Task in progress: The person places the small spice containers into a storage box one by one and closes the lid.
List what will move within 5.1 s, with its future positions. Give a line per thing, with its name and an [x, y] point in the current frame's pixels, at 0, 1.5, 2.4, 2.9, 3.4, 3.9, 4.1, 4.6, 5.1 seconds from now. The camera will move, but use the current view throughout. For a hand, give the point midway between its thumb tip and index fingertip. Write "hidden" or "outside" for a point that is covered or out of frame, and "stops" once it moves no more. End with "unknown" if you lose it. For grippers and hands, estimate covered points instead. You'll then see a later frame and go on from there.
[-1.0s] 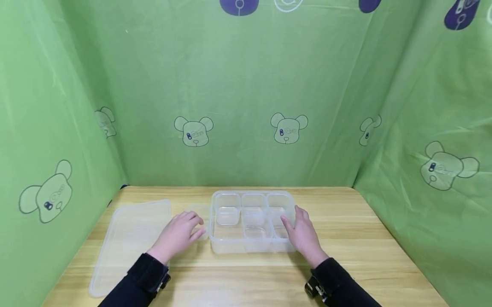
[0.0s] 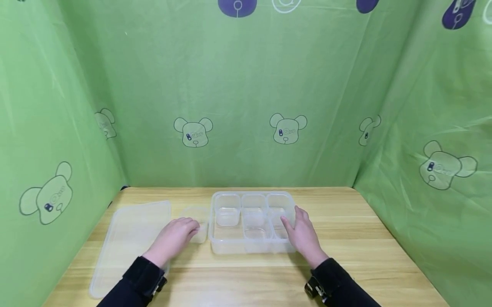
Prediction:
small clear plastic spice container: [195, 224] [192, 213] [222, 210] [224, 215] [226, 223] [226, 223] [226, 225] [227, 229] [227, 230]
left hand: [212, 229] [210, 214] [236, 211] [244, 216] [246, 223] [246, 225] [246, 227] [248, 231] [248, 232]

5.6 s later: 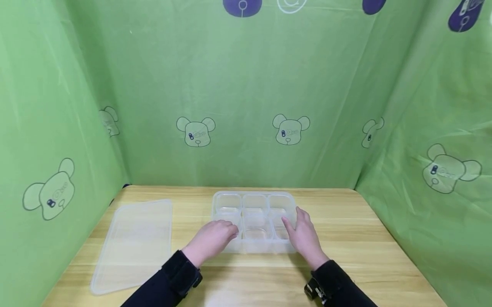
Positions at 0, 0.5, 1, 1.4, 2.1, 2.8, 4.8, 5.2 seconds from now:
left hand: [248, 234] [248, 236] [248, 234] [244, 231] [214, 227] [160, 232] unknown

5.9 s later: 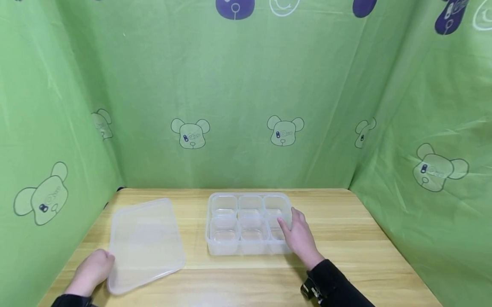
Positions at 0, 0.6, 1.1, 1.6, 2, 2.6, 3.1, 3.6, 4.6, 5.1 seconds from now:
translucent rectangular storage box lid: [146, 244] [148, 235] [156, 229] [164, 221] [169, 209] [191, 193] [214, 193] [229, 197] [233, 214] [233, 214]
left hand: [123, 257] [128, 239] [142, 225] [155, 217] [163, 211] [185, 206] [206, 210] [224, 214] [235, 231] [213, 217]

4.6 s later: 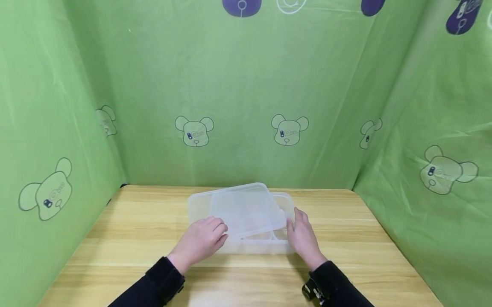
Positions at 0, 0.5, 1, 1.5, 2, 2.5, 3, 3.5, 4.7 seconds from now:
translucent rectangular storage box lid: [236, 213] [236, 214] [235, 214] [236, 213] [238, 213] [239, 213] [243, 213] [251, 212] [256, 215]
left hand: [238, 230] [216, 216] [203, 214] [205, 215] [205, 212] [207, 212] [211, 212] [218, 210] [223, 212]
right hand: [304, 212] [304, 212] [304, 212] [305, 211] [302, 211] [298, 213] [302, 214] [309, 216] [313, 223]

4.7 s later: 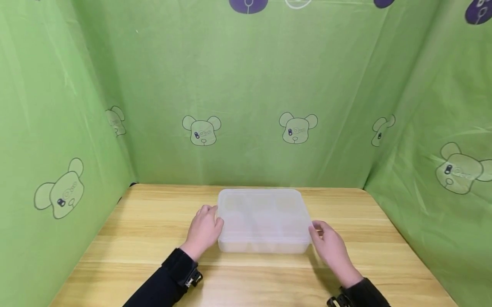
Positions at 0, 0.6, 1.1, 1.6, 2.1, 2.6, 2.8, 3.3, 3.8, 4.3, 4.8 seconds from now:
right hand: [322, 223] [321, 213] [319, 213] [319, 214] [320, 212] stops

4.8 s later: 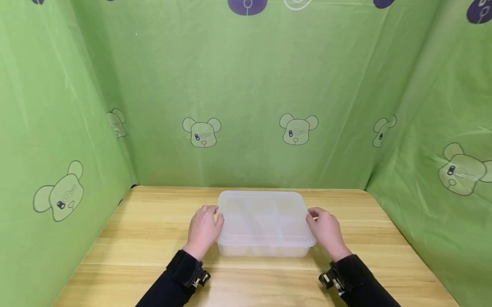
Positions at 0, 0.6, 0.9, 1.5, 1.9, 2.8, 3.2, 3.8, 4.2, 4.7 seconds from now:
right hand: [320, 211] [317, 208] [316, 206] [315, 205] [317, 204] [314, 207] [313, 206] [312, 207] stops

